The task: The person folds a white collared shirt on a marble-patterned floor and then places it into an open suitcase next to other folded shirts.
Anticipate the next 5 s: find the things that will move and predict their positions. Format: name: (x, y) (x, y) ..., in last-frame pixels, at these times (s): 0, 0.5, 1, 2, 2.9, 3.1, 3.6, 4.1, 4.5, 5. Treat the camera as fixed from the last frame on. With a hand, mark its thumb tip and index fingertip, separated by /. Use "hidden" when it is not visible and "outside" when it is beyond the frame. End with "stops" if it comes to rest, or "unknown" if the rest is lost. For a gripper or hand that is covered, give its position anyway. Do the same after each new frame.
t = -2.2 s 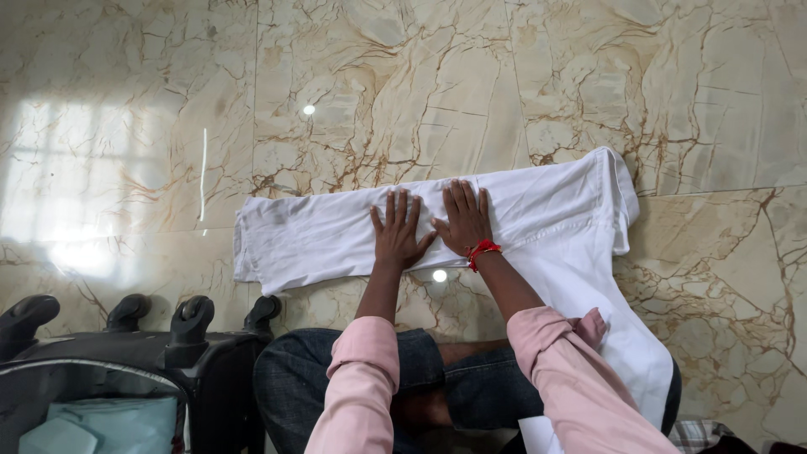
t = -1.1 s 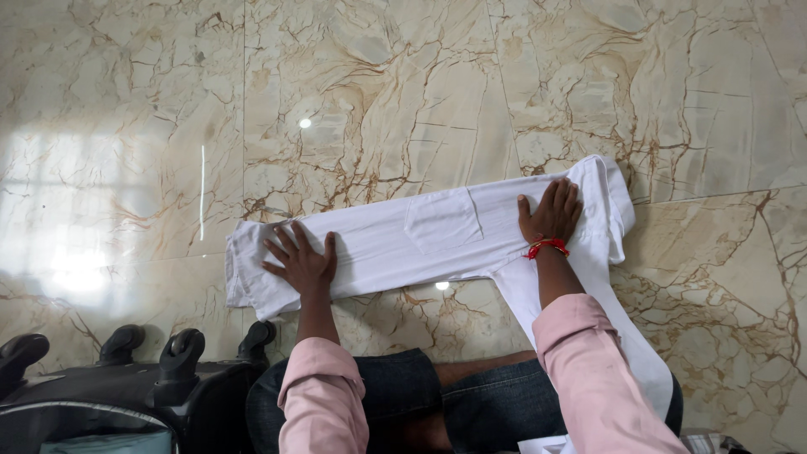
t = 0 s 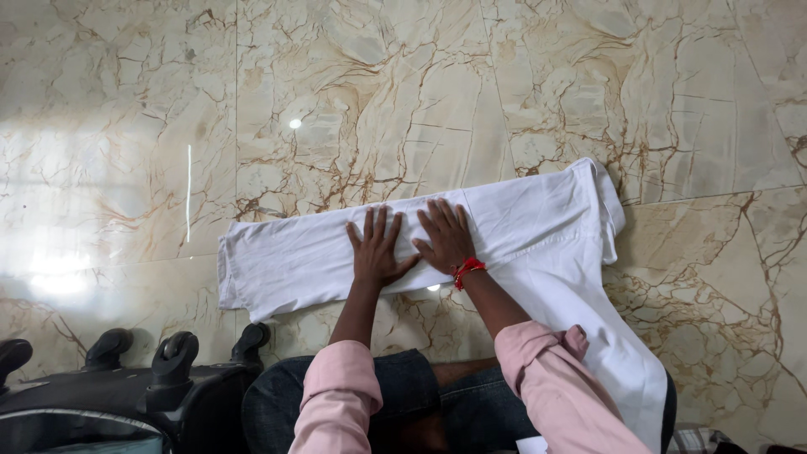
left hand: (420, 256)/(398, 213) (342, 238)/(301, 216) (313, 232)/(266, 222) (331, 247)/(306, 228) (319, 301)/(305, 295) (319, 304)/(305, 295) (318, 302)/(305, 294) (309, 293)/(306, 297) (307, 295)/(296, 281) (313, 297)/(296, 283)
right hand: (415, 238)/(422, 209) (489, 208)/(513, 184) (529, 196)/(556, 180) (568, 183)/(579, 159) (531, 279)/(536, 251) (530, 280)/(535, 254) (528, 280)/(534, 254) (529, 282)/(535, 256) (531, 280)/(536, 252) (528, 274)/(550, 225)

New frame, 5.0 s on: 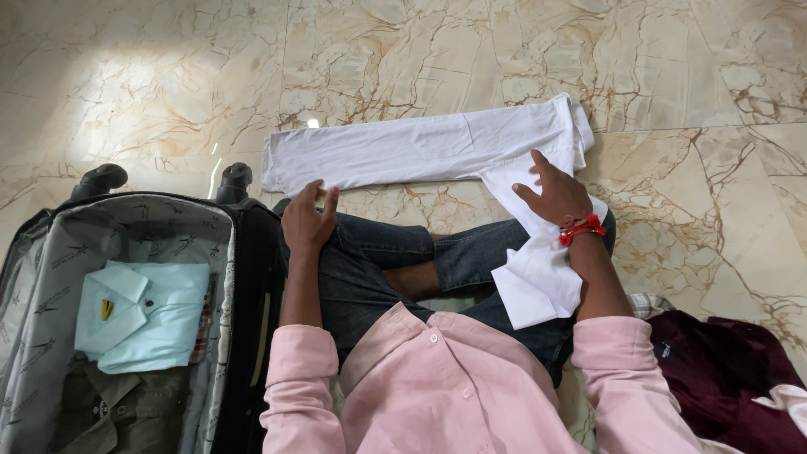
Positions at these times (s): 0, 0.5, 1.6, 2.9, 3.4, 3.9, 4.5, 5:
white collared shirt: (453, 148) (453, 148) (461, 141) (453, 144) (444, 141) (436, 134) (432, 130) (426, 144)
left hand: (334, 189)/(320, 183) (338, 195)/(326, 190) (422, 277)/(409, 230) (376, 216)/(378, 212) (304, 100)/(303, 111) (292, 26)/(290, 45) (258, 7)/(258, 27) (231, 94)/(235, 106)
right hand: (516, 191)/(537, 151) (517, 198)/(525, 177) (546, 235)/(548, 223) (512, 220)/(507, 211) (551, 171)/(547, 164) (567, 142)/(561, 143) (568, 144)/(569, 122) (545, 159)/(549, 130)

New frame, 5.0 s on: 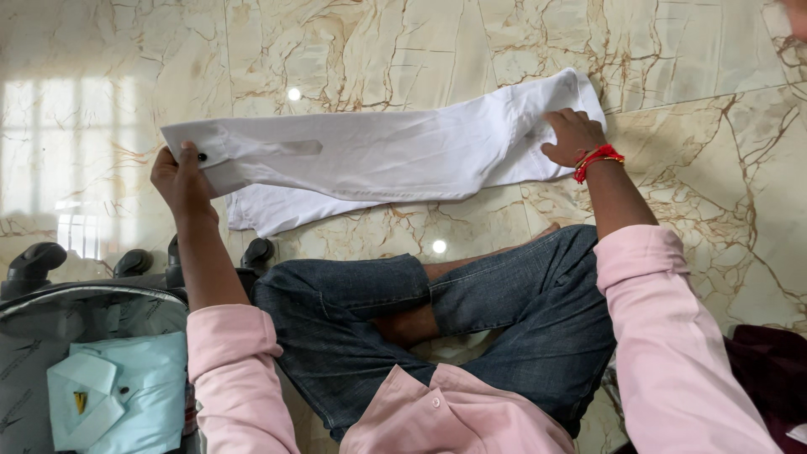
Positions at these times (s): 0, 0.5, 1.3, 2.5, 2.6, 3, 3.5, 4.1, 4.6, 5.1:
white collared shirt: (414, 156) (402, 158) (406, 158) (419, 165) (421, 165) (416, 160) (406, 156) (414, 166) (409, 176) (362, 79)
left hand: (187, 141)/(195, 153) (217, 168)/(221, 172) (216, 173)/(206, 176) (318, 221)/(291, 184) (318, 221)/(292, 185) (316, 217)/(290, 180) (312, 215)/(292, 184) (320, 208)/(293, 172) (317, 193)/(296, 160) (340, 164)/(322, 178)
right hand: (546, 149)/(547, 115) (498, 175)/(486, 150) (506, 179)/(500, 154) (433, 133)/(432, 134) (433, 132)/(433, 135) (430, 120)/(432, 124) (436, 187)/(434, 190) (439, 221)/(468, 187) (468, 210)/(491, 176) (425, 32)/outside

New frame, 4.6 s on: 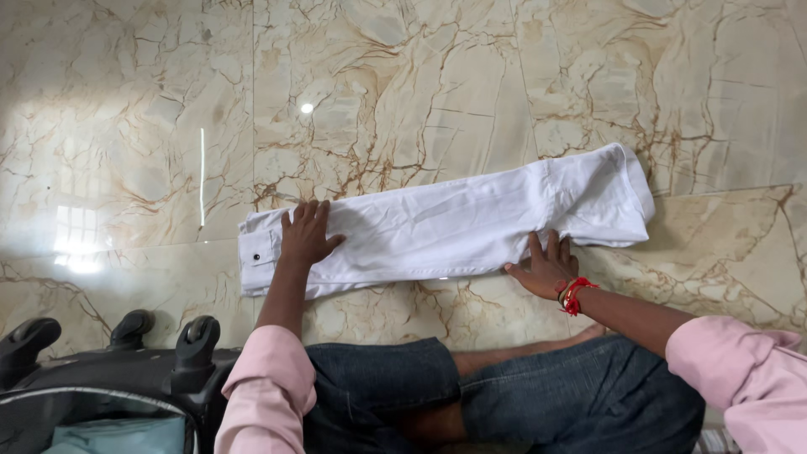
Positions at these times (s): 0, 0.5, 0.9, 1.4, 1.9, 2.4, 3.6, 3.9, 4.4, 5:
white collared shirt: (445, 228) (402, 119) (397, 113) (423, 131) (425, 148) (428, 146) (429, 155) stops
left hand: (344, 239)/(324, 201) (371, 209)/(351, 222) (411, 228)/(381, 213) (442, 252)/(409, 232) (435, 266)/(406, 230) (462, 273)/(432, 230) (411, 276)/(428, 255) (412, 280)/(428, 256) (411, 292)/(429, 258) (411, 293)/(431, 256)
right hand: (507, 271)/(533, 233) (475, 75)/(495, 28) (438, 197)/(458, 161) (490, 235)/(511, 200) (485, 246)/(489, 209) (452, 254)/(465, 217) (505, 260)/(483, 244) (503, 269)/(477, 251) stops

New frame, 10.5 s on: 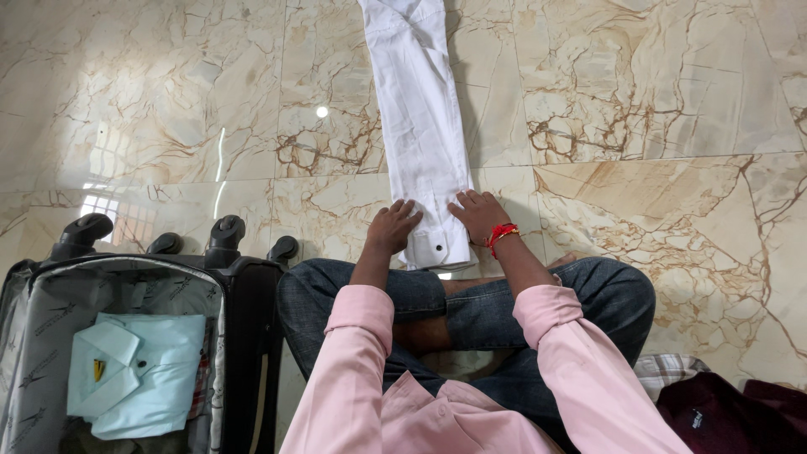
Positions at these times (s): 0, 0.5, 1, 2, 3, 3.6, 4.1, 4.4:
white collared shirt: (416, 110) (417, 106) (416, 108) (416, 109) (416, 113) (417, 119) (417, 125) (416, 127)
right hand: (469, 224)/(451, 204) (463, 213)/(452, 203) (462, 216)/(450, 202) (464, 212)/(453, 205) (465, 208)/(453, 203) (473, 217)/(475, 215) (456, 224)/(458, 219) (456, 226)/(456, 220)

